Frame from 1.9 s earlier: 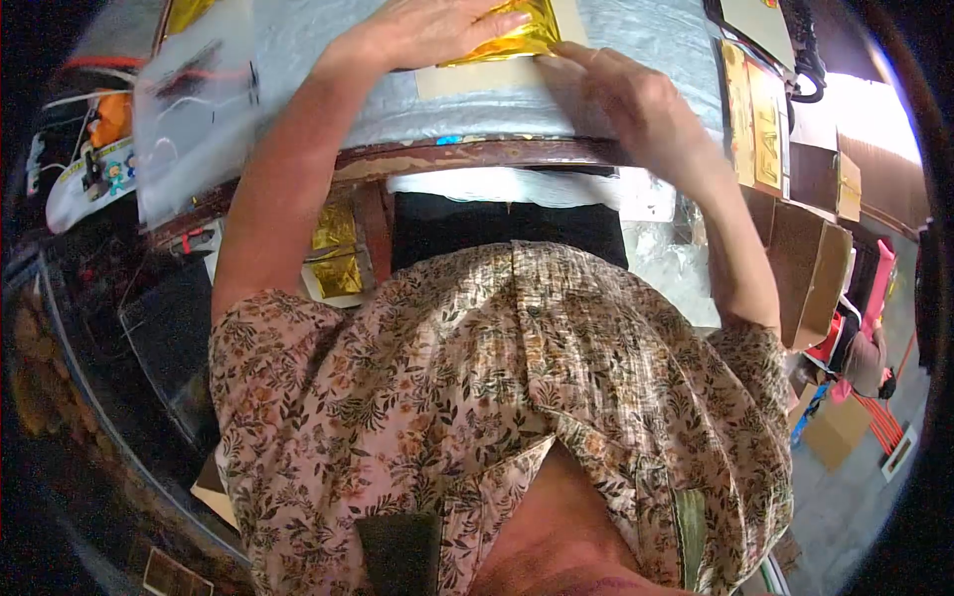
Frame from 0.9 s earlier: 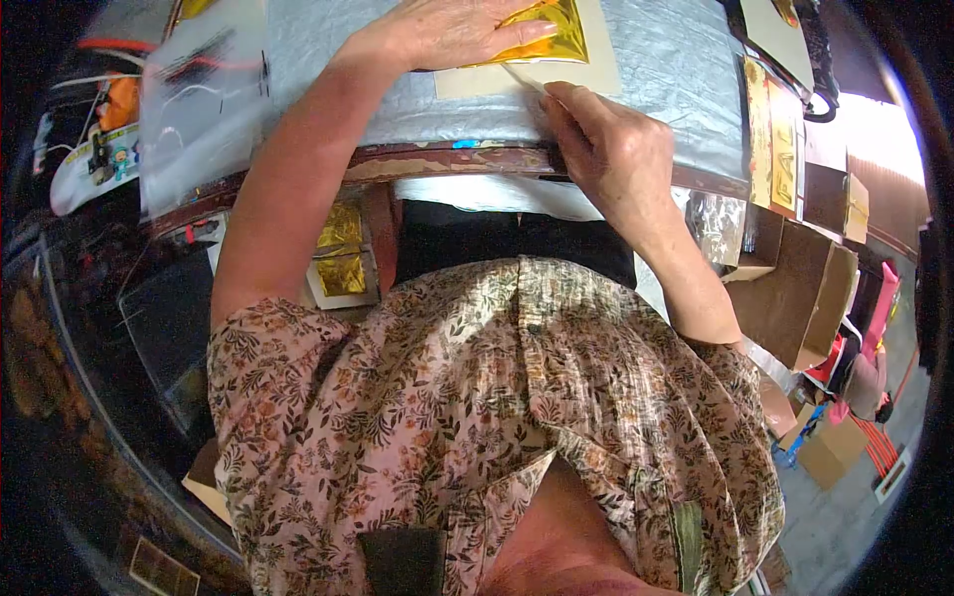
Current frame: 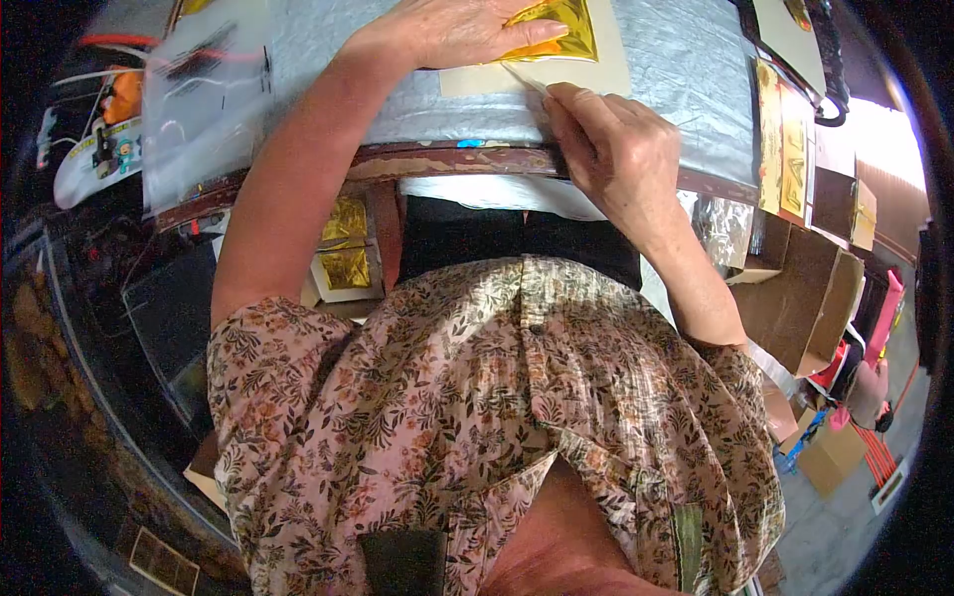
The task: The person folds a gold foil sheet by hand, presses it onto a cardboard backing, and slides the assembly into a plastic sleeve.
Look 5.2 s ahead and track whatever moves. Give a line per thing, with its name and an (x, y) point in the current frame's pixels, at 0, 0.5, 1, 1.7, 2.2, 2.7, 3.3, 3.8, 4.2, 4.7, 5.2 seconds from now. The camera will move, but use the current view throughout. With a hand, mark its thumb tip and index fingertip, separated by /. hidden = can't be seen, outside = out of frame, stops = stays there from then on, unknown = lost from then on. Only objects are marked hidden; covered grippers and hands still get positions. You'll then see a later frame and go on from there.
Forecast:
thin clear plastic straw: (528, 80) (521, 77) (530, 69) (580, 96) (589, 104) (574, 73) (626, 35) (556, 90) (531, 82) (528, 77) (541, 75)
left hand: (560, 31)/outside (563, 35)/outside (573, 43)/outside (567, 45)/outside (560, 75)/outside (562, 40)/outside (561, 52)/outside (548, 21)/outside (554, 24)/outside (554, 26)/outside (567, 46)/outside
right hand: (554, 110)/(558, 96) (546, 106)/(553, 101) (547, 102)/(560, 103) (608, 91)/(601, 70) (624, 108)/(616, 91) (622, 82)/(619, 70) (660, 48)/(647, 50) (606, 118)/(595, 97) (566, 116)/(564, 102) (561, 112)/(563, 102) (567, 108)/(570, 97)

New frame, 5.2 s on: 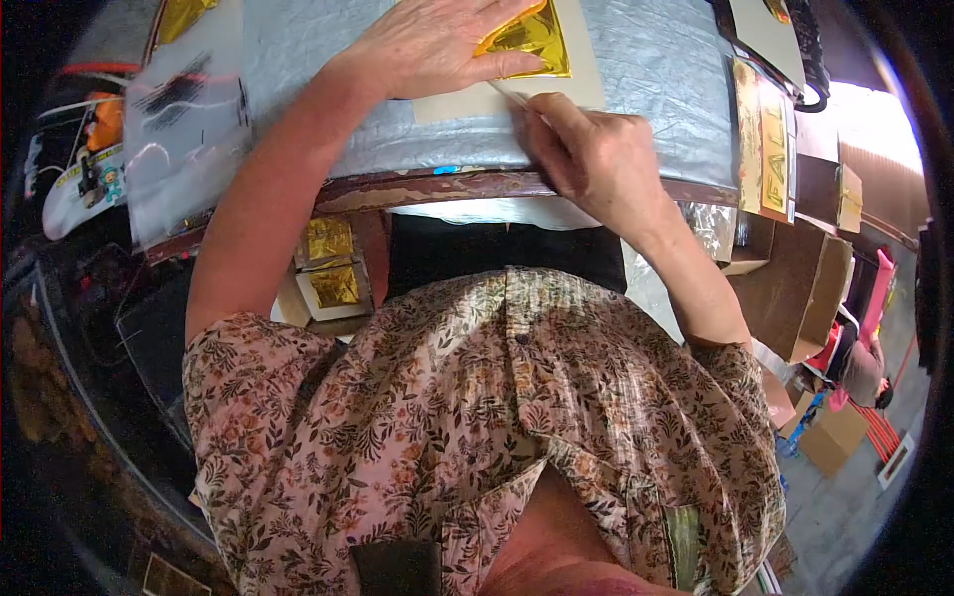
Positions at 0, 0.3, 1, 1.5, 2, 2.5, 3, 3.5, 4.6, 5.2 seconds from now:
thin clear plastic straw: (510, 95) (569, 94) (568, 118) (525, 14) outside outside outside outside outside outside
left hand: (535, 63)/outside (536, 66)/outside (530, 82)/outside (536, 77)/outside (537, 64)/outside (538, 67)/outside unknown
right hand: (537, 127)/(539, 116) (602, 122)/(599, 110) (598, 120)/(591, 102) outside outside outside outside outside outside outside

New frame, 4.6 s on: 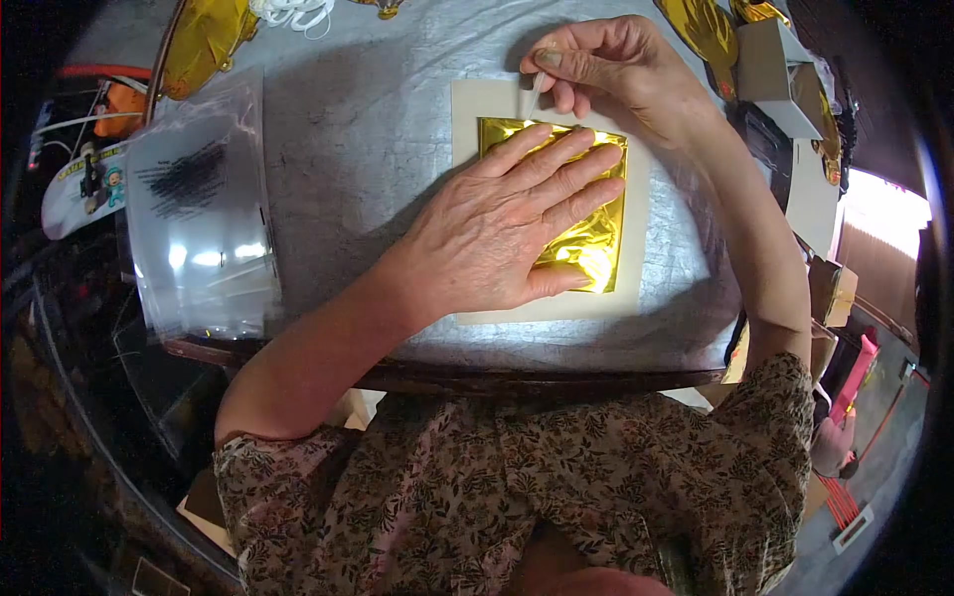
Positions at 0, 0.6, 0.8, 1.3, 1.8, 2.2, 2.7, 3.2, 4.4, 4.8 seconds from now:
thin clear plastic straw: (529, 95) (540, 95) (581, 69) (541, 89) (546, 93) (545, 94) (690, 59) hidden hidden hidden
right hand: (541, 48)/(527, 64) (565, 57)/(543, 66) (622, 45)/(595, 42) (575, 56)/(545, 53) (572, 40)/(551, 52) (570, 41)/(552, 57) (720, 56)/(704, 47) (669, 116)/(668, 66) (583, 202)/(578, 97) unknown

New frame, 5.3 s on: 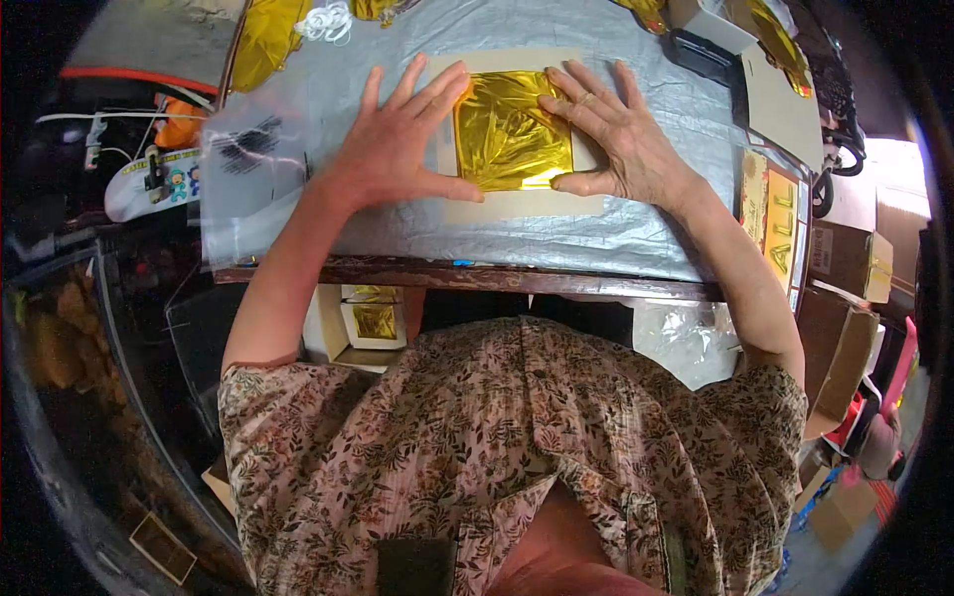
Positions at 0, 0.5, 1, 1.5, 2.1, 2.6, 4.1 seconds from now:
folded gold foil sheet: (513, 131) (513, 131) (513, 131) (554, 141) (546, 153) (539, 154) (549, 110)
beige cardboard backing: (513, 136) (513, 136) (513, 136) (557, 153) (547, 166) (542, 164) (552, 127)
left hand: (475, 188)/(463, 73) (534, 189)/(536, 86) (557, 181)/(560, 81) (573, 177)/(573, 75) (523, 210)/(551, 81) (545, 145)/(554, 76) (514, 180)/(523, 181)
right hand: (565, 180)/(549, 93) (574, 184)/(559, 102) (612, 132)/(628, 129) (614, 127)/(612, 128) (584, 129)/(607, 142) (578, 128)/(610, 140) (607, 123)/(613, 130)

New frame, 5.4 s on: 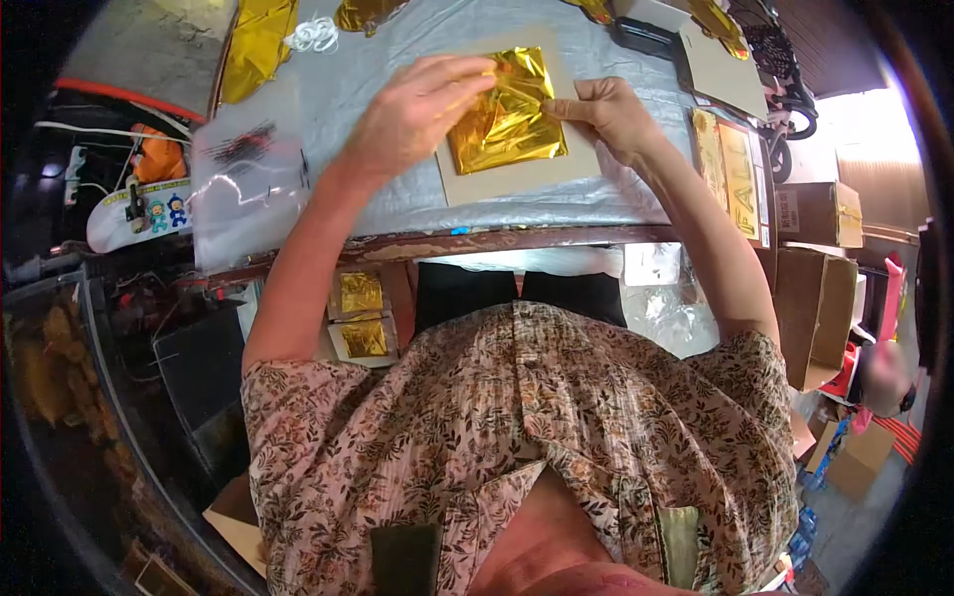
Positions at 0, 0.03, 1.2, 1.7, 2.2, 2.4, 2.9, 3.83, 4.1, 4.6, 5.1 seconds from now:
thin clear plastic straw: hidden hidden hidden hidden hidden (530, 183) (521, 176) (512, 172) (510, 171) (510, 169) (523, 166)

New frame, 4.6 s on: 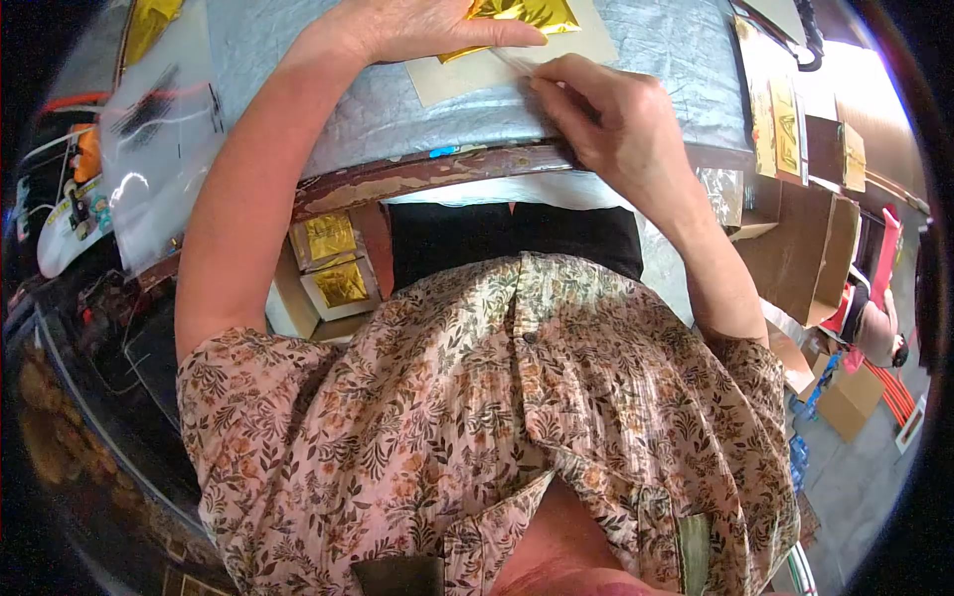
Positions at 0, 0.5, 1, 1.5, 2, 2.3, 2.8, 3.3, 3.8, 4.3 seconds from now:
folded gold foil sheet: (499, 18) (499, 18) (499, 18) (499, 18) (499, 18) (499, 18) (499, 18) (499, 18) outside outside
beige cardboard backing: (501, 33) (501, 33) (501, 33) (501, 33) (501, 33) (501, 33) (501, 33) (501, 33) (497, 9) outside
thin clear plastic straw: (511, 63) (530, 58) (549, 76) (636, 1) hidden hidden hidden hidden hidden hidden
left hand: (535, 34)/outside (543, 25)/outside (533, 34)/outside (537, 54)/outside (535, 56)/outside (531, 54)/outside (538, 60)/outside (537, 61)/outside (540, 60)/outside (544, 57)/outside
right hand: (543, 91)/(544, 77) (565, 88)/(568, 73) (592, 86)/(591, 67) (682, 53)/(663, 26) unknown

